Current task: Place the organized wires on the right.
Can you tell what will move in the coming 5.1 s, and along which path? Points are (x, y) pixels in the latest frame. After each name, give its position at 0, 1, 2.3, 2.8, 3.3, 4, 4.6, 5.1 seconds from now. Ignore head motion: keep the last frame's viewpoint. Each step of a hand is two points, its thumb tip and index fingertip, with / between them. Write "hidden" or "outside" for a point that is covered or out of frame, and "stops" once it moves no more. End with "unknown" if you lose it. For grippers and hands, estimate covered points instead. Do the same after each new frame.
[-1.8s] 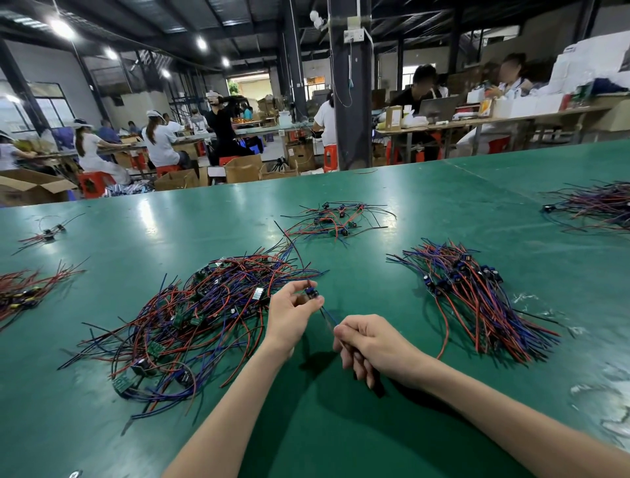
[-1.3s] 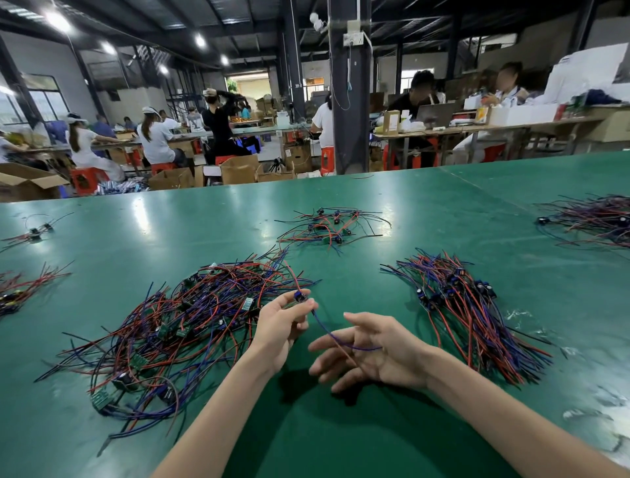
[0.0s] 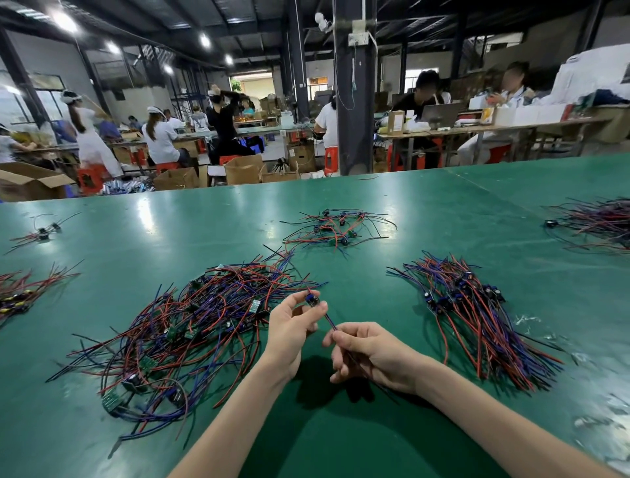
small circuit board with colored wires: (311, 299) (280, 293) (285, 297) (281, 296) (292, 298) (365, 266) (434, 299) hidden
left hand: (326, 306)/(319, 293) (294, 295)/(288, 288) (300, 300)/(293, 292) (295, 296)/(288, 289) (308, 300)/(301, 295) (340, 311)/(338, 296) (335, 314)/(339, 304) (251, 303)/(255, 299)
right hand: (331, 335)/(325, 346) (338, 337)/(331, 351) (347, 334)/(327, 343) (354, 340)/(338, 353) (357, 341)/(348, 354) (380, 293)/(377, 297) (461, 313)/(461, 319) (406, 299)/(414, 303)

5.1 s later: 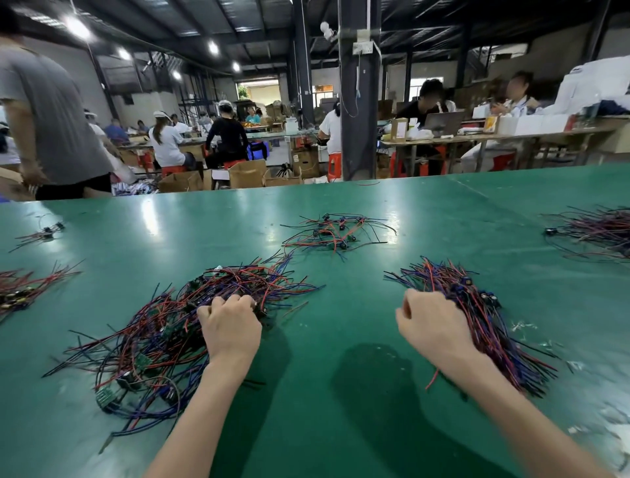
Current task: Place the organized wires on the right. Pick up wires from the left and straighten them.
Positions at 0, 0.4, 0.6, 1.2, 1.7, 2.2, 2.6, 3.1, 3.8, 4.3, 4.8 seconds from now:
small circuit board with colored wires: hidden (252, 306) (251, 301) (240, 257) (350, 298) (353, 316) (343, 331) (350, 336) (354, 338) (357, 340) (359, 341)
left hand: (246, 304)/(251, 300) (251, 306)/(246, 297) (238, 297)/(239, 295) (234, 265)/(229, 255) (340, 306)/(345, 298) (353, 328)/(351, 333) (338, 319)/(337, 321) (345, 311)/(344, 317) (349, 304)/(350, 308) (347, 307)/(352, 309) (354, 311)/(351, 310)
right hand: (400, 303)/(408, 307) (349, 338)/(356, 343) (348, 336)/(356, 340) (349, 335)/(352, 340) (343, 309)/(339, 300) (352, 314)/(342, 324) (342, 328)/(339, 339) (341, 321)/(340, 322) (341, 320)/(344, 333) (343, 322)/(343, 334) (345, 324)/(344, 335)

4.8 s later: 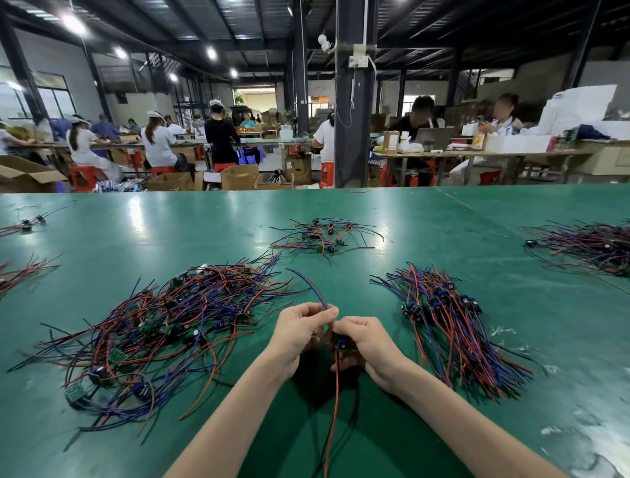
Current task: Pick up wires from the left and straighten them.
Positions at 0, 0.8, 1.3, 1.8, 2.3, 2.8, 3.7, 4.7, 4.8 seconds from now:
small circuit board with colored wires: (342, 342) (341, 344) (337, 355) (344, 352) (331, 359) (336, 356) (340, 344) (335, 358) (332, 364)
left hand: (338, 312)/(335, 311) (335, 310)/(330, 317) (289, 289)/(288, 301) (282, 282)/(284, 291) (271, 286)/(282, 298) (271, 282)/(280, 292) (303, 285)/(310, 294) (336, 316)/(336, 323) (332, 313)/(331, 322)
right hand: (329, 325)/(327, 335) (328, 327)/(325, 342) (323, 342)/(320, 358) (332, 337)/(330, 355) (317, 344)/(316, 363) (320, 343)/(320, 362) (326, 325)/(323, 345) (323, 344)/(323, 362) (318, 348)/(319, 365)

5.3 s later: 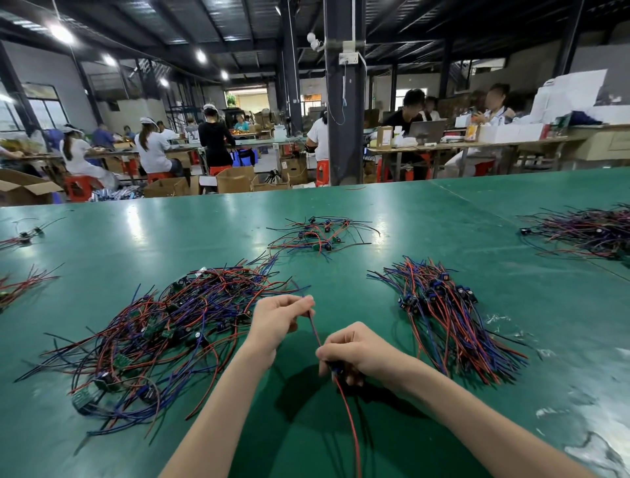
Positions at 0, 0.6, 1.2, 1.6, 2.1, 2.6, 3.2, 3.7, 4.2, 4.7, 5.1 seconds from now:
small circuit board with colored wires: (337, 368) (348, 326) (346, 314) (333, 300) (333, 301) (330, 300) (323, 301) (300, 296) (290, 295) stops
left hand: (313, 299)/(313, 308) (318, 298)/(323, 306) (344, 309)/(350, 322) (336, 298)/(344, 304) (339, 314)/(342, 313) (338, 307)/(343, 318) (329, 307)/(334, 319) (306, 300)/(313, 310) (298, 300)/(304, 309) stops
right hand: (316, 352)/(321, 371) (335, 306)/(331, 324) (343, 296)/(336, 304) (328, 318)/(329, 326) (333, 323)/(330, 325) (331, 326)/(330, 337) (322, 324)/(324, 338) (313, 339)/(312, 352) (311, 352)/(314, 367) (306, 361)/(317, 379) (316, 363)/(331, 384)

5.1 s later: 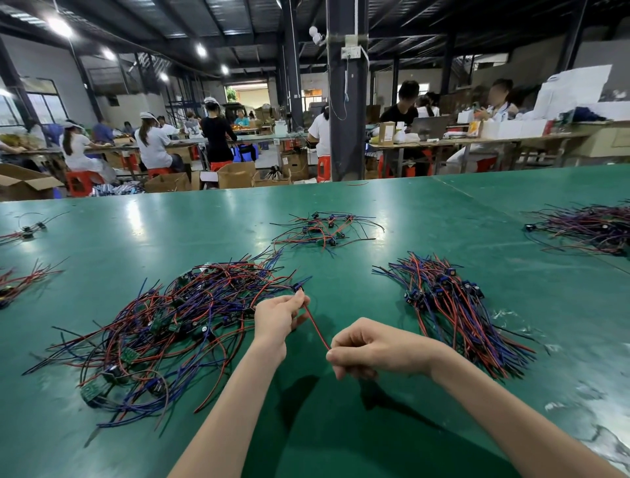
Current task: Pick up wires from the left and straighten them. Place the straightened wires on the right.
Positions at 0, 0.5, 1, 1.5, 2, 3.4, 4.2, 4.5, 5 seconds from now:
small circuit board with colored wires: (297, 288) (300, 287) (328, 285) (393, 235) (419, 292) hidden hidden hidden hidden
small circuit board with colored wires: hidden hidden hidden hidden hidden (279, 257) (285, 273) (322, 295) (336, 309)
left hand: (302, 292)/(308, 301) (306, 290)/(312, 299) (334, 291)/(341, 300) (343, 294)/(352, 300) (332, 301)/(343, 302) (284, 257)/(282, 251) (286, 271)/(298, 264) (322, 292)/(328, 290) (333, 304)/(343, 302)
right hand: (325, 356)/(340, 376) (327, 343)/(343, 366) (338, 302)/(338, 332) (390, 262)/(389, 269) (438, 305)/(444, 301) (368, 317)/(352, 308) (384, 297)/(373, 292) (371, 310)/(359, 301) (361, 319)/(350, 316)

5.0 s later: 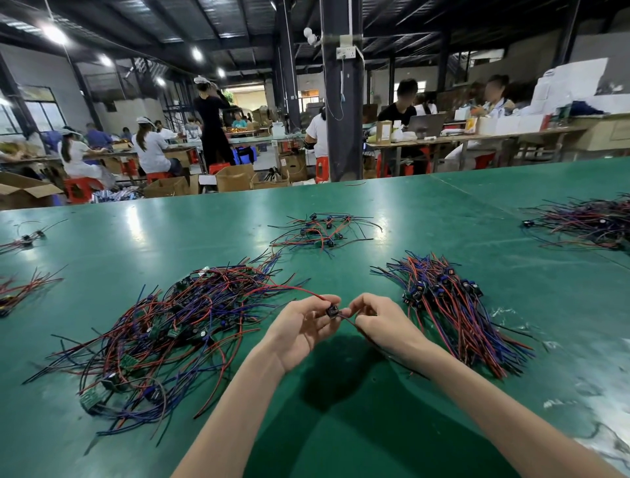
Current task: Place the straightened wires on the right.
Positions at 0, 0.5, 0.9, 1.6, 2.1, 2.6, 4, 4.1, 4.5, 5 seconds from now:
small circuit board with colored wires: (333, 310) (331, 319) (329, 320) (342, 330) (347, 336) (345, 344) (343, 341) (343, 342) (342, 346) (352, 324)
left hand: (330, 306)/(339, 304) (339, 301)/(340, 305) (333, 295)/(331, 306) (329, 297)/(330, 306) (337, 296)/(333, 310) (343, 310)/(339, 317) (282, 282)/(284, 303) (281, 280)/(288, 298) (276, 283)/(281, 307) (298, 275)/(304, 289)
right hand: (358, 320)/(346, 317) (332, 314)/(334, 325) (332, 325)/(328, 325) (330, 315)/(331, 337) (328, 319)/(334, 347) (326, 331)/(332, 359) (321, 333)/(328, 360) (320, 333)/(327, 360) (320, 336)/(331, 364) (338, 295)/(328, 326)

